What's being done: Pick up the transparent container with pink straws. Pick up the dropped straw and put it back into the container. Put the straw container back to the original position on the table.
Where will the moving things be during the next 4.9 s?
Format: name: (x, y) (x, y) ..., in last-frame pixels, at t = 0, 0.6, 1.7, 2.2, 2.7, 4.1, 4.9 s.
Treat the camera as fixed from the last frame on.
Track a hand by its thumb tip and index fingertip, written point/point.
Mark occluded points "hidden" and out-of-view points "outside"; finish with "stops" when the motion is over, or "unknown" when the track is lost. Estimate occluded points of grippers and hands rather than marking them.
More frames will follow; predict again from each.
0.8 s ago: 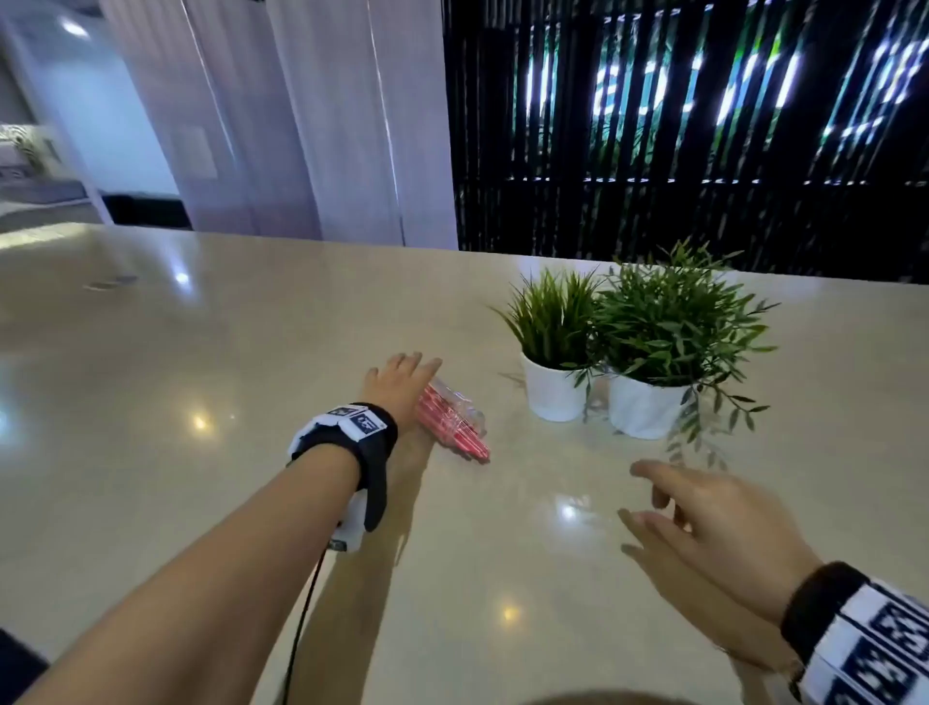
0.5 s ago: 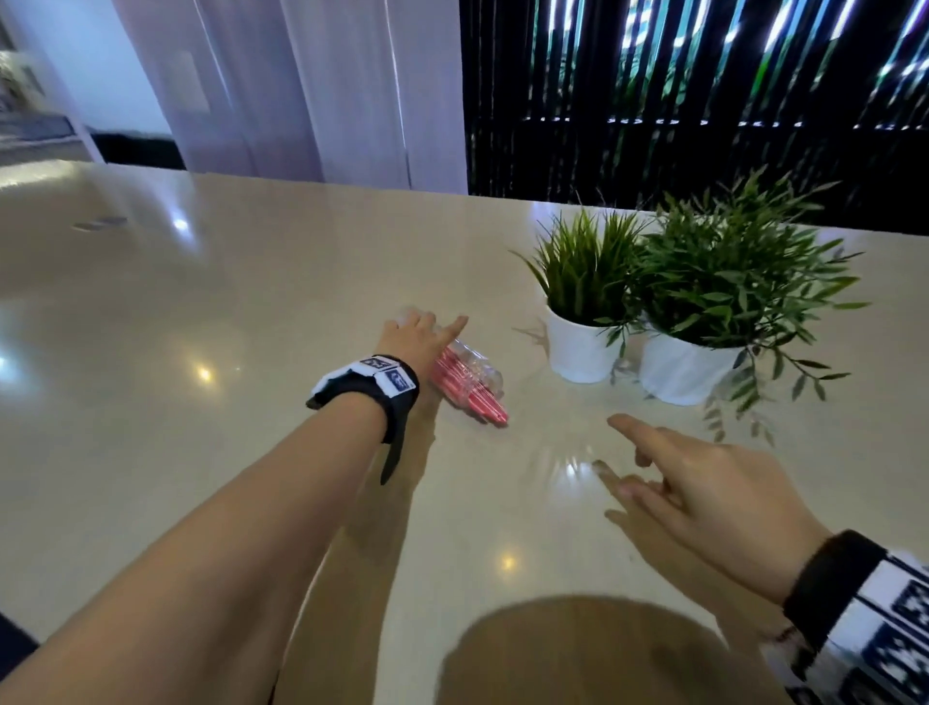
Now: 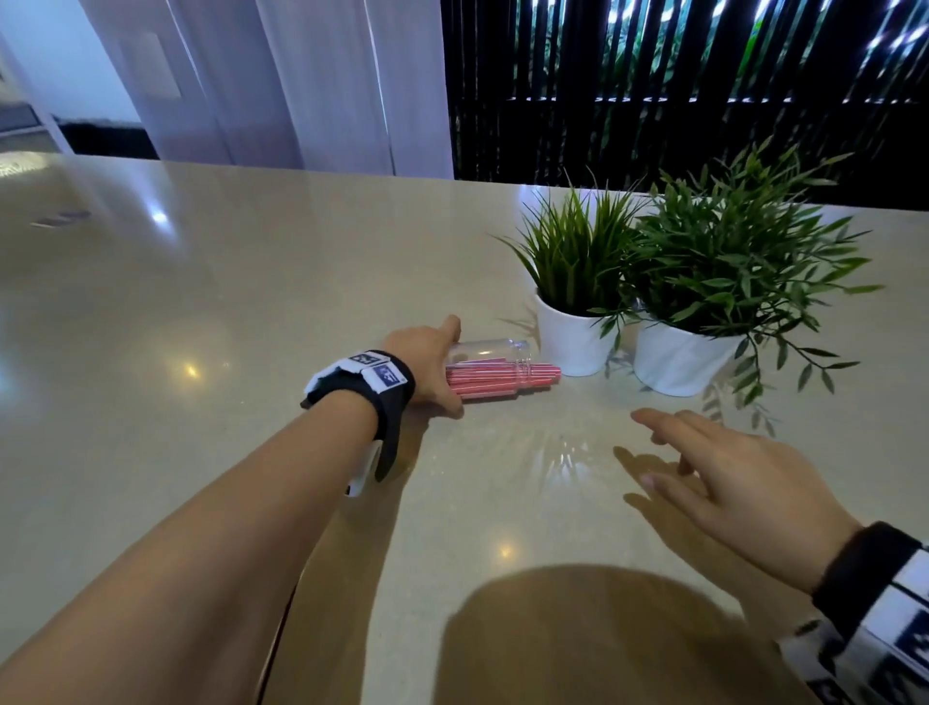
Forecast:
transparent container with pink straws: (473, 372) (595, 392) (787, 486) outside outside outside (920, 361)
pink striped straw: hidden (906, 699) outside outside outside hidden hidden
left hand: (466, 415)/(456, 349) (639, 430)/(590, 374) outside/(791, 452) outside outside outside outside/(888, 308)
right hand: (640, 479)/(623, 413) (842, 554)/(819, 540) outside outside outside outside (928, 407)/outside

